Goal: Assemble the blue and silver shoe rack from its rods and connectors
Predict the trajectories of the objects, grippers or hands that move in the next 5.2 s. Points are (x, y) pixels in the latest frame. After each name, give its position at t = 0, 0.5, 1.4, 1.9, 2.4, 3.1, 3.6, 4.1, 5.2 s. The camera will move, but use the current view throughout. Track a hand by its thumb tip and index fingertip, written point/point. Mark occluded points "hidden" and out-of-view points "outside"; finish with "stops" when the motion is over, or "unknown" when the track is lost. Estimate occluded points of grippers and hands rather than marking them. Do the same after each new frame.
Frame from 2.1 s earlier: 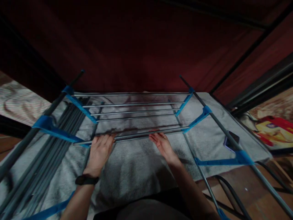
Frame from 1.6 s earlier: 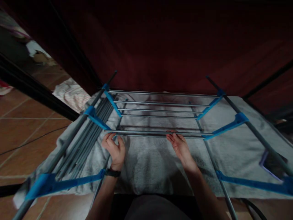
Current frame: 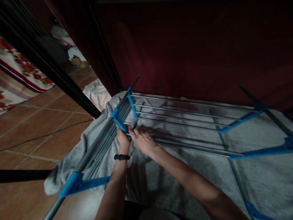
right hand: (135, 137)/(129, 133) (129, 136)/(127, 134) (127, 137)/(126, 136) (129, 135)/(128, 133) (129, 135)/(127, 131) (130, 137)/(128, 134) (130, 136)/(131, 136) (152, 140)/(151, 137) (188, 106)/(188, 105)

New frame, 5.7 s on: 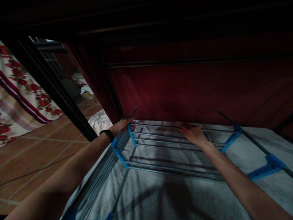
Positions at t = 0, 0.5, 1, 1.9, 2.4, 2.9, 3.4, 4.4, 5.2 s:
blue and silver shoe rack frame: (176, 150) (176, 149) (176, 150) (176, 149) (177, 147) (179, 145) (181, 146) (178, 147) (177, 146)
left hand: (135, 118)/(134, 122) (136, 122)/(135, 121) (137, 122)/(136, 121) (139, 117)/(139, 114) (166, 129)/(167, 127) (164, 128)/(166, 127) stops
right hand: (180, 129)/(180, 129) (180, 130)/(179, 129) (180, 129)/(180, 128) (177, 129)/(178, 128) (178, 127)/(177, 125) (235, 117)/(233, 120) (247, 123)/(241, 127) (229, 120)/(227, 126) (230, 120)/(225, 125)

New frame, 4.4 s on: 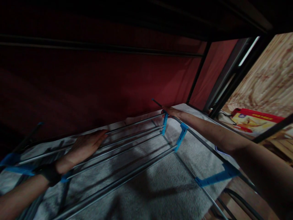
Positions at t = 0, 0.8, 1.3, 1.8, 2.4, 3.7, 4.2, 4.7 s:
blue and silver shoe rack frame: (128, 150) (126, 151) (126, 152) (126, 151) (126, 151) (124, 155) (119, 160) (119, 159)
right hand: (162, 107)/(162, 112) (162, 106)/(160, 112) (162, 106)/(161, 112) (162, 106)/(161, 112) (162, 106)/(161, 113) (160, 115)/(161, 114) stops

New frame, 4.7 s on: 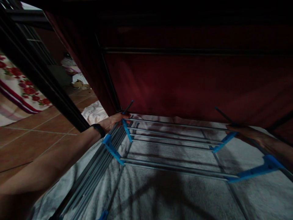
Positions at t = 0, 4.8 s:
blue and silver shoe rack frame: (170, 146) (183, 144)
left hand: (130, 118)/(130, 115) (206, 134)/(205, 125)

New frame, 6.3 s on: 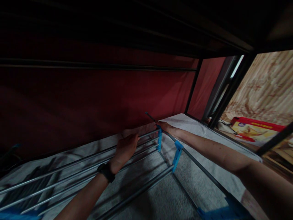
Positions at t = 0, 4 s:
blue and silver shoe rack frame: (124, 169) (114, 180)
left hand: (138, 139)/(137, 139) (11, 169)/outside

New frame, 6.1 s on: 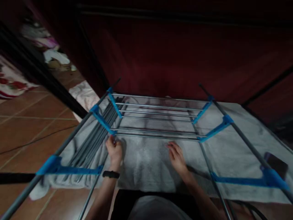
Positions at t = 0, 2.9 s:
left hand: (118, 142)/(113, 136) (129, 69)/(128, 76)

